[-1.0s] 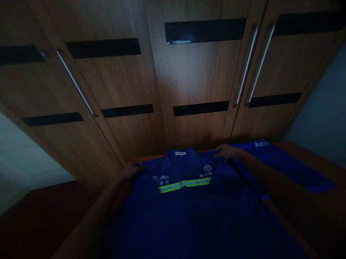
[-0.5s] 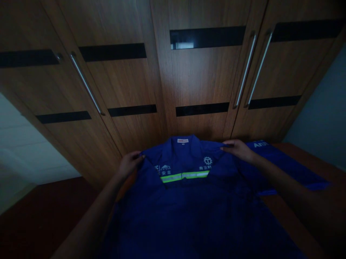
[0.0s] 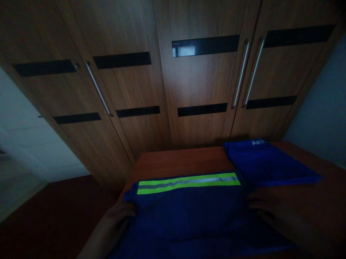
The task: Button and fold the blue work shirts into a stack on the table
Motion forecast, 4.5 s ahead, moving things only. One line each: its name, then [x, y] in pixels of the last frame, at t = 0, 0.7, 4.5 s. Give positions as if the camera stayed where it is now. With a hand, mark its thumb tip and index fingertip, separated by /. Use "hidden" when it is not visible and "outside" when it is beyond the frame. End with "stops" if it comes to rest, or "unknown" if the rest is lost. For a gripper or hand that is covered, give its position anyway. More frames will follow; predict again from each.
blue work shirt: [189, 214] [192, 217] [213, 204]
left hand: [130, 215]/[136, 215] [137, 232]/[146, 233] [251, 248]/[245, 210]
right hand: [258, 210]/[249, 206] [255, 215]/[241, 211] [246, 162]/[242, 157]

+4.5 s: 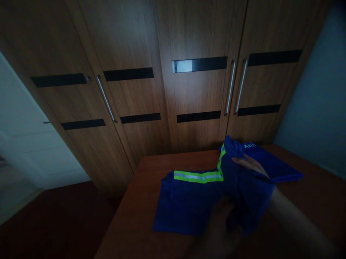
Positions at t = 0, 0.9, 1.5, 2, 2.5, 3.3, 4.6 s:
blue work shirt: [208, 198] [192, 198] [187, 198] [190, 198] [192, 194] [192, 200] [209, 194]
left hand: [240, 234]/[236, 203] [175, 195]/[176, 189] [168, 195]/[170, 185] [189, 189]/[186, 174] [187, 189]/[186, 174] [170, 182]/[159, 171] [188, 187]/[189, 184]
right hand: [233, 160]/[231, 156] [180, 194]/[176, 180] [194, 207]/[190, 193] [191, 194]/[192, 177] [193, 190]/[194, 176] [207, 223]/[200, 202] [235, 205]/[230, 188]

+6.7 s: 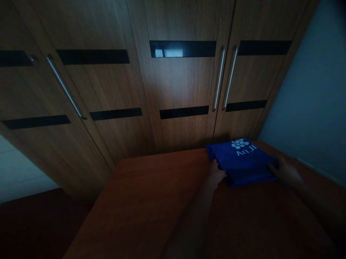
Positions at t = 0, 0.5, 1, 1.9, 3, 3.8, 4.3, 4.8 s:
left hand: [229, 171]/[223, 157] [203, 182]/[204, 176] [173, 185]/[173, 175] [174, 186]/[180, 183] [174, 186]/[181, 184] [173, 186]/[180, 183] [171, 183]/[176, 180] [170, 187]/[175, 182]
right hand: [269, 161]/[274, 154] [233, 176]/[230, 168] [177, 184]/[172, 183] [176, 188]/[170, 187] [176, 187]/[171, 188] [175, 192]/[170, 187] [168, 209]/[167, 182] [173, 200]/[169, 185]

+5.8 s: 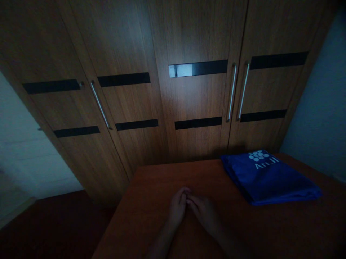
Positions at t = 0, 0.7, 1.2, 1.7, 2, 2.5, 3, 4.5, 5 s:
left hand: [185, 194]/[190, 192] [192, 199]/[197, 197] [193, 201]/[198, 197] [200, 204]/[202, 206] [200, 204]/[201, 206] [200, 216]/[199, 206] [204, 218]/[202, 210] stops
right hand: [189, 202]/[182, 199] [194, 196]/[189, 199] [192, 195]/[189, 200] [188, 210]/[191, 213] [188, 207]/[192, 212] [193, 204]/[198, 202] [191, 206]/[197, 204] [192, 205]/[197, 206] [191, 205]/[196, 207]

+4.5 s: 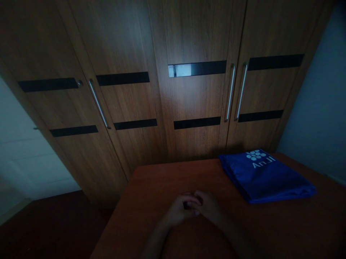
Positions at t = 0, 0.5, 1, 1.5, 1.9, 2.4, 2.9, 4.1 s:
left hand: [202, 216]/[201, 208] [201, 217]/[200, 210] [202, 220]/[197, 210] [201, 215]/[193, 205] [201, 214]/[193, 206] [196, 209]/[192, 200] [199, 209]/[194, 201] [196, 205]/[197, 199]
right hand: [191, 204]/[196, 205] [190, 204]/[195, 206] [189, 208]/[195, 207] [190, 202]/[196, 205] [190, 203]/[196, 206] [188, 208]/[189, 210] [189, 214]/[192, 209] [188, 207]/[195, 205]

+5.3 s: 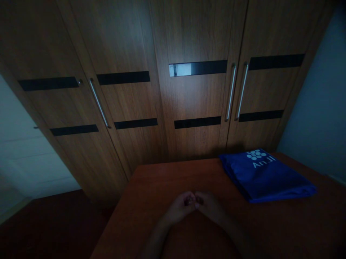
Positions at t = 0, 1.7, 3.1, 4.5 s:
blue work shirt: [267, 175] [222, 183] [193, 192] [194, 190]
left hand: [200, 206]/[195, 206] [198, 180]/[197, 175] [169, 188]/[169, 181] [182, 206]/[183, 182]
right hand: [195, 205]/[196, 206] [238, 179]/[236, 174] [188, 187]/[186, 177] [185, 184]/[185, 181]

